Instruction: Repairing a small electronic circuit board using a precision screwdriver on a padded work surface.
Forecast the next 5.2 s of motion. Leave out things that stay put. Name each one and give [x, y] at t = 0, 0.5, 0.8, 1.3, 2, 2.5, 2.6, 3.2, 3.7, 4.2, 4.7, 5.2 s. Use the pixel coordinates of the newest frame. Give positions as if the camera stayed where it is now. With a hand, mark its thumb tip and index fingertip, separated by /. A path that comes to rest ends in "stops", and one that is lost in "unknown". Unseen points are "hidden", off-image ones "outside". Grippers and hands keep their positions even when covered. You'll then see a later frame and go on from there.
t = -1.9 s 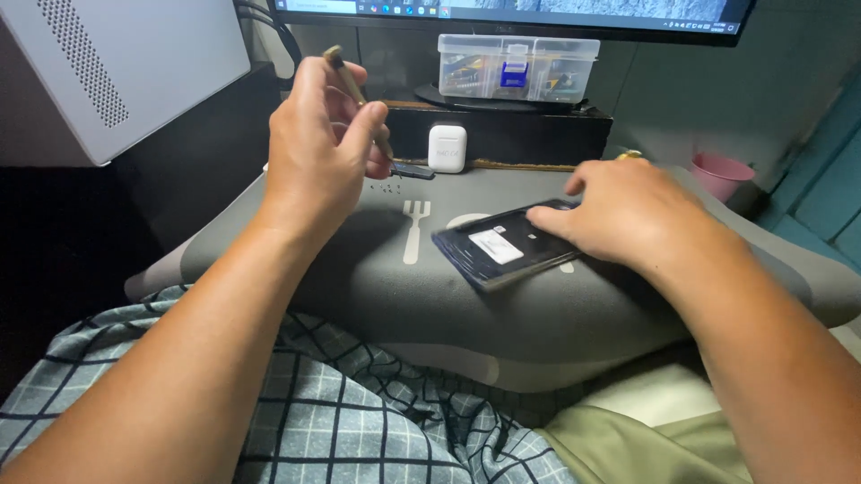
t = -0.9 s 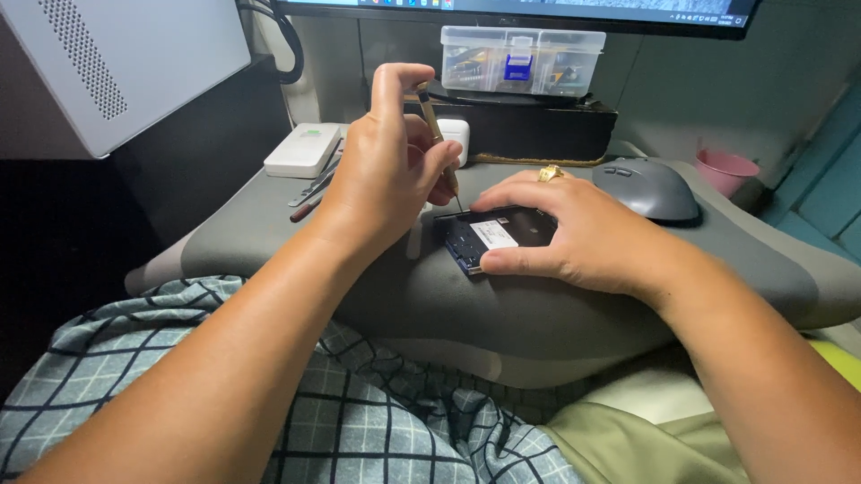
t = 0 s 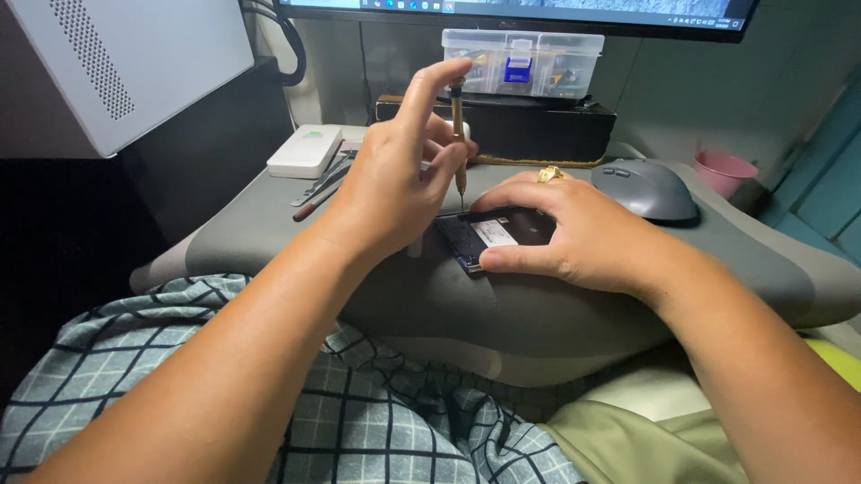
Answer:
gold precision screwdriver: [459, 140] [463, 140] [463, 140] [461, 139] [459, 138] [423, 122] [386, 117] [355, 125] [373, 115] [416, 139] [428, 140] [436, 139]
left hand: [456, 150]/[468, 68] [464, 161]/[478, 69] [463, 163]/[477, 68] [450, 157]/[476, 65] [460, 164]/[473, 68] [433, 138]/[413, 53] [401, 129]/[390, 92] [362, 123]/[348, 117] [384, 113]/[366, 83] [423, 149]/[405, 83] [429, 148]/[428, 69] [426, 150]/[446, 64]

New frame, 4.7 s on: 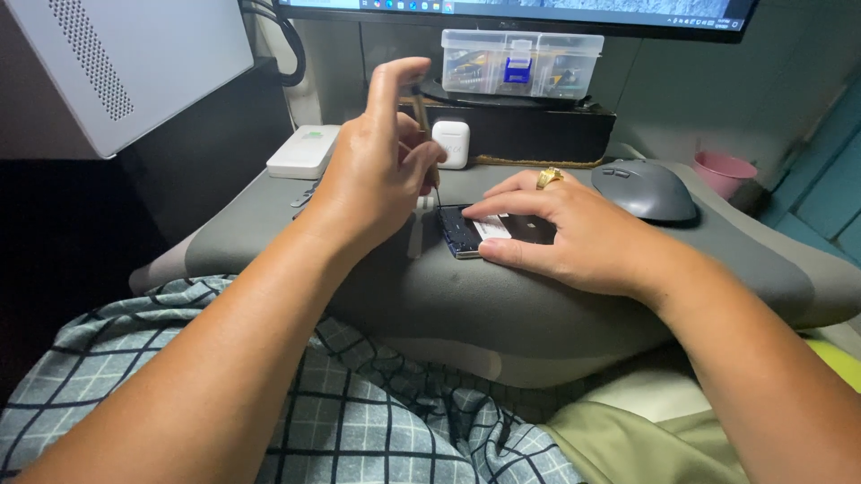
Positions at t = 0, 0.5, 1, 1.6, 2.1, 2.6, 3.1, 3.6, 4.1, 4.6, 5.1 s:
gold precision screwdriver: [428, 141] [436, 140] [437, 139] [435, 139] [428, 136] [367, 126] [379, 127] [369, 112] [425, 143] [442, 140] [441, 138]
left hand: [429, 150]/[428, 70] [425, 151]/[446, 65] [438, 155]/[450, 69] [437, 152]/[446, 66] [431, 157]/[428, 63] [375, 129]/[363, 120] [384, 126]/[376, 122] [372, 109]/[359, 76] [432, 152]/[419, 89] [440, 157]/[452, 77] [452, 155]/[451, 73]

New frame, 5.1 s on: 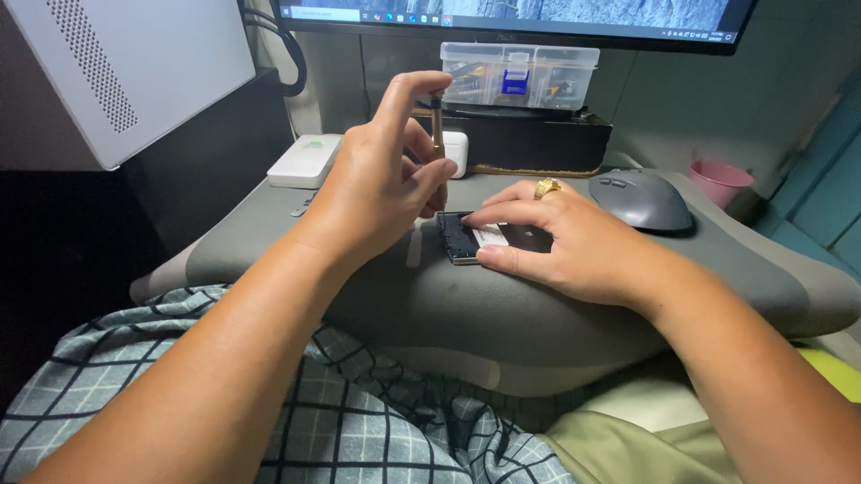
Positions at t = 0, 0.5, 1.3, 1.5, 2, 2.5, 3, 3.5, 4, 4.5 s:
gold precision screwdriver: [439, 151] [443, 151] [443, 152] [444, 151] [424, 137] [363, 144] [350, 126] [422, 158] stops
left hand: [450, 167]/[449, 87] [450, 166]/[456, 90] [448, 166]/[457, 90] [438, 171]/[458, 86] [425, 162]/[418, 66] [369, 141]/[353, 130] [353, 120]/[338, 107] [433, 162]/[412, 163] [423, 155]/[411, 142] [427, 161]/[419, 146]

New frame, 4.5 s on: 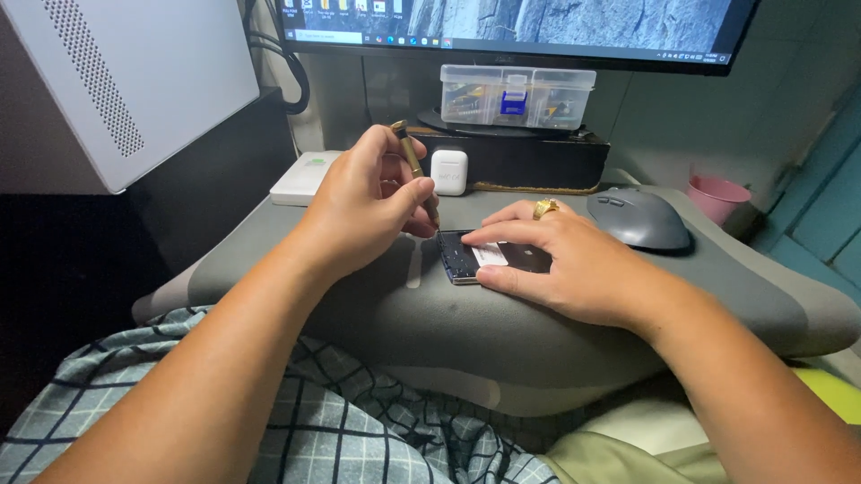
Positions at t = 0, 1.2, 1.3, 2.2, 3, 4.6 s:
gold precision screwdriver: [418, 177] [440, 175] [443, 174] [392, 157] [366, 157] [404, 159]
left hand: [427, 184]/[419, 168] [450, 192]/[454, 117] [446, 183]/[460, 114] [410, 165]/[370, 94] [375, 151]/[357, 144] [415, 160]/[400, 140]

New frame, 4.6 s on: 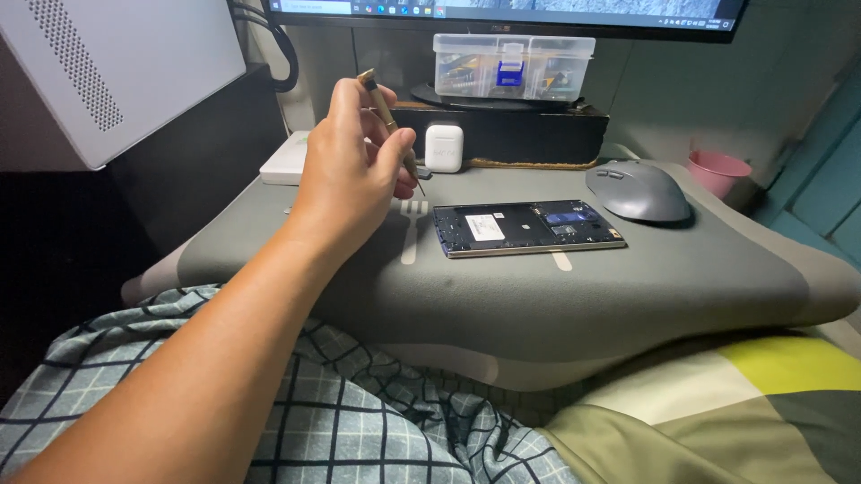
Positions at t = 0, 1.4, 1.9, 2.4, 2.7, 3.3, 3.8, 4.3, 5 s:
gold precision screwdriver: [394, 132] [434, 150] [440, 149] [451, 150] [451, 149] [452, 146] [454, 146] [452, 145] [440, 141]
left hand: [406, 133]/[390, 112] [443, 161]/[428, 85] [445, 162]/[445, 81] [461, 166]/[465, 83] [453, 162]/[466, 79] [454, 166]/[467, 72] [454, 172]/[466, 72] [451, 170]/[462, 73] [446, 165]/[437, 63]

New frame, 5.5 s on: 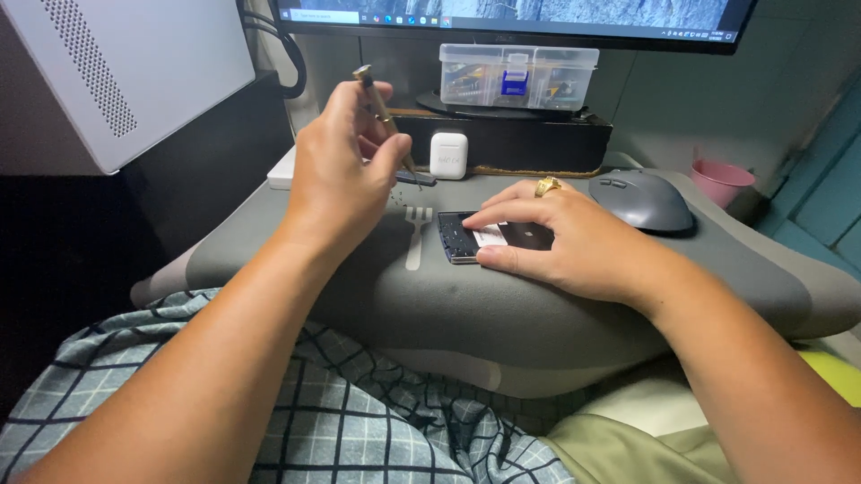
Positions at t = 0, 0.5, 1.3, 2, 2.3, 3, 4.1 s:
gold precision screwdriver: [391, 129] [376, 131] [366, 145] [347, 125] [365, 117] [412, 145] [440, 152]
left hand: [403, 140]/[389, 97] [386, 137]/[374, 112] [366, 143]/[359, 136] [348, 117]/[336, 107] [370, 115]/[358, 102] [422, 147]/[413, 117] [445, 164]/[445, 93]
right hand: [480, 258]/[464, 234] [481, 258]/[465, 233] [481, 258]/[465, 234] [481, 257]/[465, 233] [480, 248]/[472, 225] [483, 237]/[473, 221] [484, 238]/[474, 220]

